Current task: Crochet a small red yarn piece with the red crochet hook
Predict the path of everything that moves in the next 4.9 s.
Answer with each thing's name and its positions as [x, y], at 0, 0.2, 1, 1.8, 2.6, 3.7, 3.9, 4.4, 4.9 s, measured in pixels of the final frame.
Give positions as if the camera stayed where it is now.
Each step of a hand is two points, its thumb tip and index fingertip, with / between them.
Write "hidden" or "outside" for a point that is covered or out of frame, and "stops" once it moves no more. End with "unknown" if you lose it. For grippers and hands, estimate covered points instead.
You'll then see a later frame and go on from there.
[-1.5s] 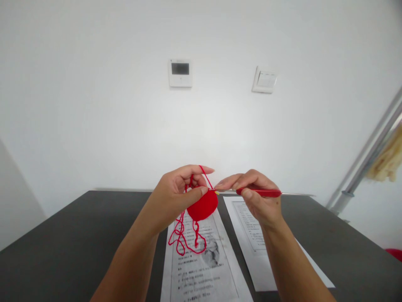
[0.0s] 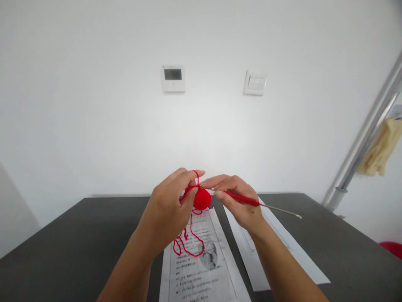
red-handled crochet hook: [244, 200] [238, 213] [251, 207] [250, 207] [257, 199] [237, 213] [235, 207] [224, 211] [243, 197]
small red crochet piece with yellow stitch marker: [197, 197] [197, 197] [199, 197] [197, 203] [197, 205] [197, 196] [196, 195] [198, 193] [195, 191]
left hand: [192, 184]/[205, 182] [191, 183]/[203, 182] [199, 182]/[199, 164] [204, 189]/[203, 168] [205, 192]/[206, 174] [198, 184]/[201, 165] [198, 182]/[196, 162] [204, 179]/[198, 160] [198, 181]/[199, 169]
right hand: [213, 194]/[212, 197] [209, 200]/[205, 202] [217, 195]/[216, 194] [216, 199]/[216, 195] [229, 198]/[227, 199] [209, 195]/[206, 194] [210, 195]/[202, 193] [207, 191]/[201, 186] [217, 188]/[210, 191]

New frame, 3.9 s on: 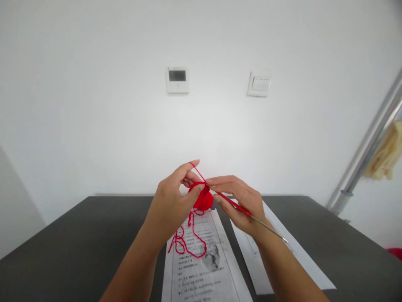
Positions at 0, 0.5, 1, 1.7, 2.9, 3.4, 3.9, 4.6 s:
red-handled crochet hook: [239, 208] [229, 212] [247, 199] [251, 188] [249, 213] [244, 211] [235, 215] [251, 209]
small red crochet piece with yellow stitch marker: [200, 195] [201, 194] [199, 192] [199, 193] [199, 202] [202, 200] [192, 206] [176, 205]
left hand: [202, 183]/[200, 162] [208, 180]/[202, 160] [202, 181]/[203, 170] [202, 182]/[200, 174] [212, 193]/[213, 168] [215, 191]/[211, 159] [206, 196]/[212, 171] [191, 188]/[206, 167]
right hand: [214, 196]/[207, 194] [212, 192]/[206, 187] [221, 189]/[214, 192] [223, 182]/[221, 187] [216, 203]/[207, 197] [218, 197]/[209, 193] [209, 197]/[203, 195] [223, 201]/[218, 198]

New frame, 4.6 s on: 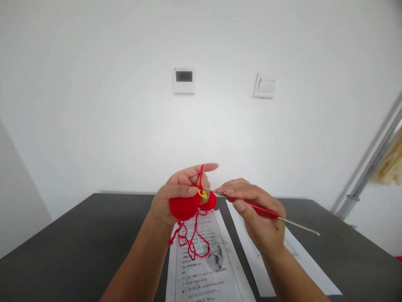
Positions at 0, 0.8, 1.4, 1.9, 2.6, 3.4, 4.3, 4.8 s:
red-handled crochet hook: [261, 211] [264, 210] [255, 221] stops
small red crochet piece with yellow stitch marker: [185, 204] [193, 199] [202, 203] stops
left hand: [200, 188]/[214, 168] [208, 191]/[211, 173] [216, 194]/[217, 172] [217, 193]/[219, 172] stops
right hand: [232, 202]/[227, 198] [231, 203]/[230, 199] [222, 203]/[218, 203] stops

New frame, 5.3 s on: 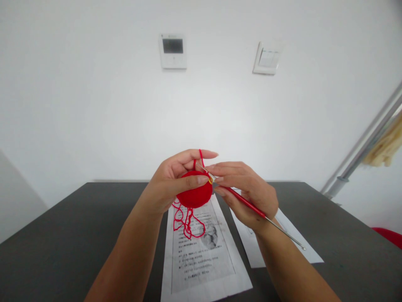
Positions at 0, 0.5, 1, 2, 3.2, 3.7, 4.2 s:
red-handled crochet hook: [250, 206] [250, 206] [254, 194] [261, 177] [258, 204] [251, 195] [250, 207]
small red crochet piece with yellow stitch marker: [195, 190] [196, 189] [200, 186] [202, 187] [200, 180] [205, 181] [213, 183]
left hand: [212, 178]/[215, 156] [213, 179]/[215, 156] [214, 176]/[215, 156] [211, 173]/[211, 155] [196, 169]/[209, 159] [204, 169]/[212, 157] [224, 166]/[213, 150]
right hand: [215, 189]/[211, 188] [214, 188]/[210, 187] [220, 184]/[220, 178] [235, 176]/[233, 173] [222, 184]/[216, 188] [217, 178]/[215, 181] [222, 179]/[219, 176]

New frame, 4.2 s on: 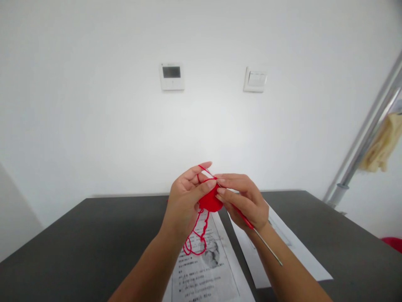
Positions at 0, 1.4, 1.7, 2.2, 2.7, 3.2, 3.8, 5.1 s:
red-handled crochet hook: [245, 219] [246, 208] [246, 204] [227, 212] [240, 202] [253, 196] [254, 217] [255, 194]
small red crochet piece with yellow stitch marker: [210, 196] [200, 205] [201, 197] [200, 195] [196, 204] [177, 205] [192, 202] [197, 207]
left hand: [219, 179]/[210, 164] [209, 193]/[211, 177] [210, 186]/[210, 167] [211, 184]/[210, 164] [211, 193]/[216, 173] [191, 193]/[206, 174] [208, 193]/[207, 176] [204, 193]/[205, 180]
right hand: [219, 192]/[215, 190] [214, 198]/[207, 198] [214, 191]/[210, 194] [207, 190]/[203, 191] [210, 192]/[207, 194] [224, 195]/[224, 192] [219, 204]/[217, 197] [234, 196]/[230, 194]

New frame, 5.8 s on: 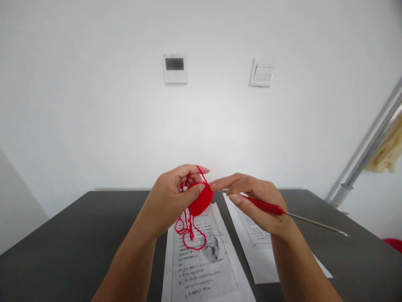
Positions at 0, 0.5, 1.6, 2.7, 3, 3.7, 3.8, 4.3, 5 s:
red-handled crochet hook: [266, 207] [246, 207] [253, 191] [254, 198] [248, 216] [236, 209] [240, 203] [251, 209] [264, 208]
small red crochet piece with yellow stitch marker: [200, 200] [201, 197] [201, 189] [199, 192] [197, 200] [197, 197] [194, 200] [179, 196] [177, 203]
left hand: [206, 185]/[209, 174] [203, 182]/[208, 171] [207, 180]/[207, 171] [211, 183]/[210, 168] [214, 189]/[216, 165] [215, 188]/[216, 165] [210, 191]/[217, 170] [191, 185]/[206, 165] [189, 196]/[208, 178]
right hand: [227, 197]/[223, 204] [214, 195]/[210, 197] [223, 183]/[221, 188] [219, 191]/[209, 189] [212, 203]/[201, 196] [210, 192]/[207, 187] [212, 192]/[207, 188] [219, 198]/[215, 194] [229, 206]/[225, 201]

